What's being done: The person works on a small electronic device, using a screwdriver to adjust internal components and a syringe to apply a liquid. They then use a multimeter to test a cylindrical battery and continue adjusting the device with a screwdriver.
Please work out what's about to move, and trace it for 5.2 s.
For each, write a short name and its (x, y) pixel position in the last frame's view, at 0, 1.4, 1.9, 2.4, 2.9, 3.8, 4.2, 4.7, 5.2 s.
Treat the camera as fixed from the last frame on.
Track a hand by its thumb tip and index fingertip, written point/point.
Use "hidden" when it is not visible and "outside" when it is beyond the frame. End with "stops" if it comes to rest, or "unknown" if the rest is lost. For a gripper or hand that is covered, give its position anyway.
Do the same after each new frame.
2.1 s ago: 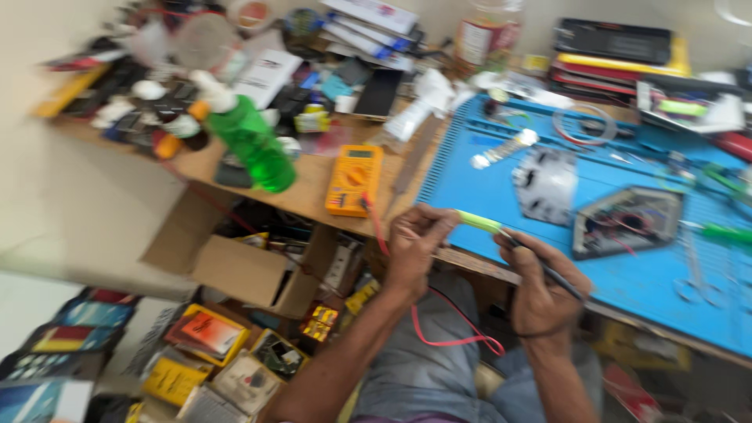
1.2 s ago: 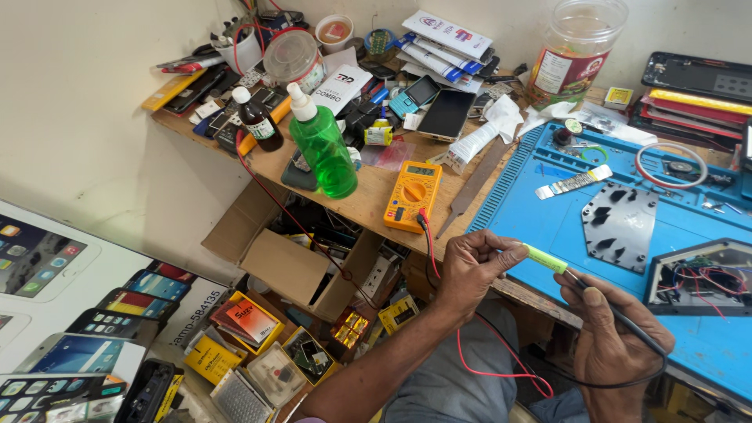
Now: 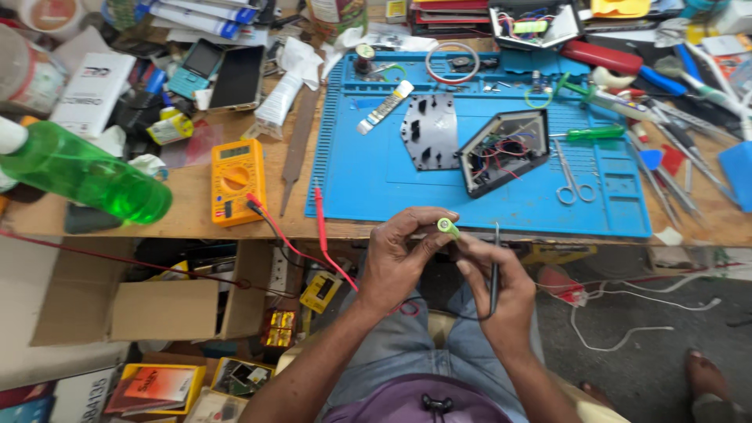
green cylindrical battery: (448, 228) (441, 198) (412, 209) (525, 214) stops
black multimeter probe: (495, 276) (386, 306) stops
syringe with green plunger: (623, 108) (623, 108) (623, 108) (589, 95) (674, 185) (618, 182) (618, 183) (610, 184) (642, 185)
left hand: (448, 236)/(450, 221) (438, 205)/(439, 189) (415, 213)/(414, 193) (524, 223)/(529, 205) stops
right hand: (462, 267)/(470, 252) (718, 294)/(722, 281) (745, 176)/(742, 159) (627, 101)/(616, 94) (633, 197)/outside (582, 196)/(713, 159) (581, 195)/(711, 158) (573, 198)/(698, 161) (606, 201)/outside

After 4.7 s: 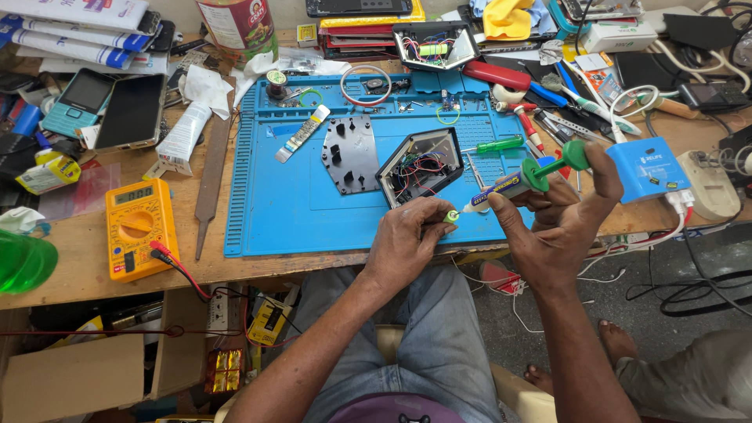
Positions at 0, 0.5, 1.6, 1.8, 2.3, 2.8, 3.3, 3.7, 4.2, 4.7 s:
green cylindrical battery: (451, 217) (451, 216) (457, 225) (457, 223) (448, 219) (449, 218) (434, 228) (367, 227) (256, 219) (251, 103)
syringe with green plunger: (521, 181) (547, 179) (538, 163) stops
yellow soldering iron: outside outside outside outside outside (742, 258) (661, 303) (528, 243) (590, 234) (544, 200)
left hand: (451, 226)/(451, 211) (452, 224)/(453, 210) (461, 230)/(458, 215) (461, 229)/(456, 214) (452, 227)/(450, 214) (447, 221)/(442, 201) (435, 238)/(428, 204) (375, 237)/(368, 219) (262, 225)/(256, 212) (274, 123)/(264, 103)
right hand: (492, 198)/(584, 157) (519, 197)/(627, 167) outside outside unknown

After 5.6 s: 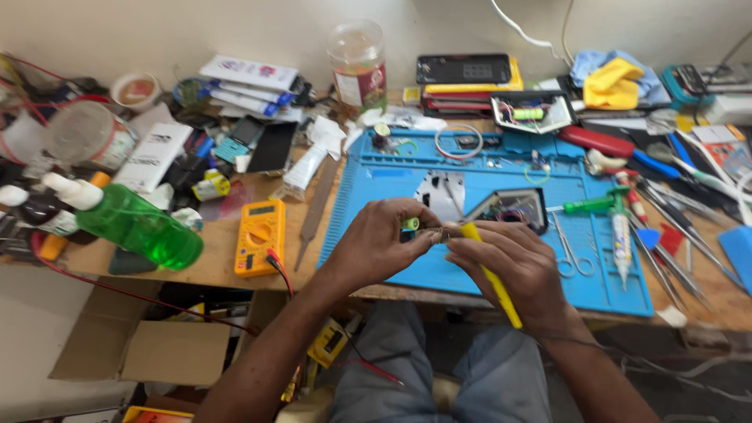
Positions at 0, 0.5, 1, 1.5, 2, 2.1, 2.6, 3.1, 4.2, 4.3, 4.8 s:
green cylindrical battery: (410, 224) hidden hidden hidden (355, 244) (361, 236) (365, 234) (368, 232) (361, 230) (362, 230) (404, 251)
yellow soldering iron: (489, 270) (633, 402) (575, 332) (579, 348) (572, 364) (545, 352) (455, 289) (452, 291) (453, 293) (452, 292) (492, 295)
metal strip wound with solder wire: (437, 233) (513, 296) (516, 275) (519, 281) (384, 230) (384, 230) (383, 227) (380, 229) stops
left hand: (434, 238)/(431, 229) (492, 313)/(500, 297) (502, 287)/(499, 286) (493, 292)/(498, 281) (378, 242)/(370, 233) (377, 236)/(369, 228) (395, 257)/(396, 241) (370, 241)/(374, 222) (375, 235)/(366, 218) (375, 236)/(366, 218) (412, 260)/(404, 245)
right hand: (452, 259)/(459, 243) (574, 343)/(585, 347) (540, 307)/(555, 292) (547, 307)/(566, 306) (548, 334)/(551, 311) (518, 318)/(518, 302) (438, 278)/(439, 259) (435, 279)/(434, 260) (436, 280)/(434, 263) (435, 280)/(434, 264) (469, 280)/(472, 265)

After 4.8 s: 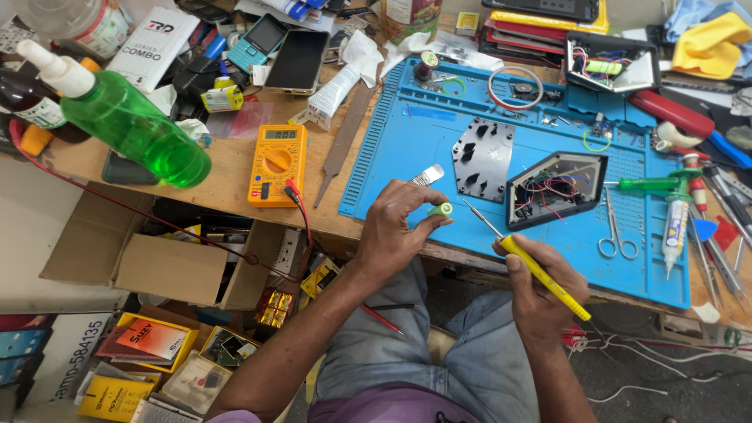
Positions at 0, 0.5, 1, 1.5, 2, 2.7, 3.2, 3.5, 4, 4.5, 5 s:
green cylindrical battery: (442, 210) (445, 212) (443, 212) (443, 211) (443, 211) (443, 211) (443, 210) (443, 210) (443, 211) (447, 208) (544, 235)
yellow soldering iron: (538, 273) (527, 284) (524, 282) (524, 283) (523, 283) (522, 283) (522, 281) (524, 281) (523, 281) (526, 284) (629, 284)
left hand: (450, 221)/(443, 203) (452, 222)/(448, 206) (451, 222)/(446, 208) (450, 222)/(447, 207) (450, 222)/(446, 207) (450, 222)/(446, 206) (449, 221)/(445, 206) (450, 221)/(446, 205) (451, 222)/(447, 206) (449, 219)/(446, 201) (542, 245)/(538, 224)
right hand: (510, 252)/(517, 237) (497, 258)/(504, 246) (494, 257)/(501, 245) (493, 258)/(500, 246) (492, 259)/(499, 247) (492, 258)/(500, 246) (493, 258)/(499, 247) (496, 258)/(502, 244) (493, 257)/(501, 244) (508, 264)/(518, 248) (590, 257)/(630, 242)

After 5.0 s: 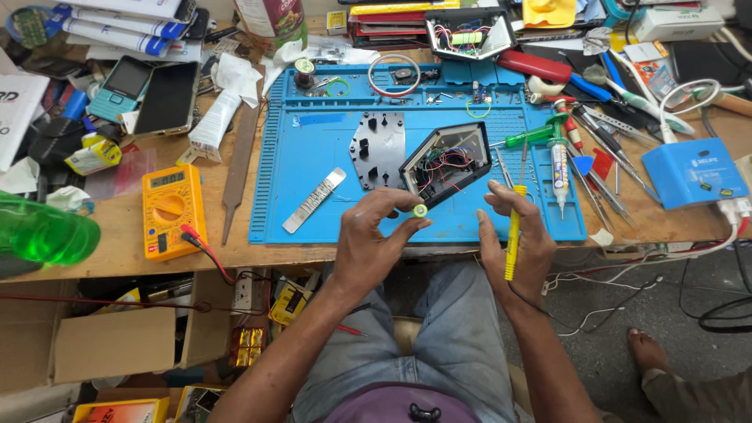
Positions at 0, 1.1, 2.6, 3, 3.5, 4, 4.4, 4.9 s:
green cylindrical battery: (419, 211) (474, 199) (507, 163) (514, 169) stops
yellow soldering iron: (513, 229) (515, 219) (523, 228) (482, 264) (483, 262) (453, 249) (456, 268) (475, 265)
black device housing with wires: (445, 162) (444, 155) (437, 159) (419, 188) (386, 272) (379, 292) (359, 291) (364, 292)
left hand: (428, 219)/(418, 200) (435, 179)/(441, 175) (412, 212)/(419, 150) (421, 259)/(391, 190) (361, 331)/(364, 277) (356, 335)/(364, 281) (340, 329)/(346, 293) (347, 325)/(354, 290)
right hand: (479, 214)/(502, 191) (474, 212)/(509, 178) (492, 213)/(521, 188) (429, 253)/(486, 219) (432, 278)/(458, 215) (415, 270)/(424, 214) (420, 257)/(440, 234) (460, 256)/(447, 229)

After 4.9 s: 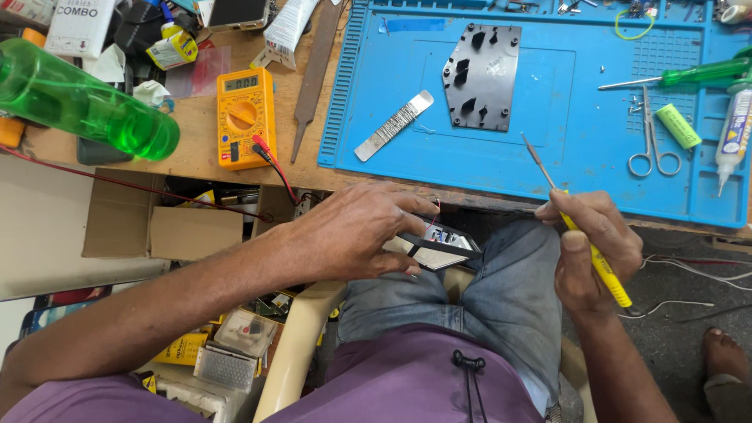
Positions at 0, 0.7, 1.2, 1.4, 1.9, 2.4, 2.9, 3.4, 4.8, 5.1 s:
yellow soldering iron: (587, 244) (567, 223) (553, 223) (550, 223) (552, 223) (550, 223) (548, 223) (548, 226) (517, 175) (506, 179)
left hand: (414, 277)/(427, 240) (415, 275)/(427, 242) (413, 277)/(425, 245) (412, 276)/(424, 244) (413, 275)/(425, 243) (411, 275)/(423, 243) (412, 276)/(422, 242) (413, 277)/(423, 242) (406, 275)/(414, 245) (404, 279)/(403, 250)
right hand: (571, 230)/(558, 193) (524, 215)/(526, 200) (511, 217)/(510, 202) (507, 217)/(506, 204) (508, 217)/(508, 201) (507, 216)/(506, 203) (507, 218)/(506, 202) (505, 218)/(507, 204) (485, 159)/(488, 140) (474, 169)/(475, 150)

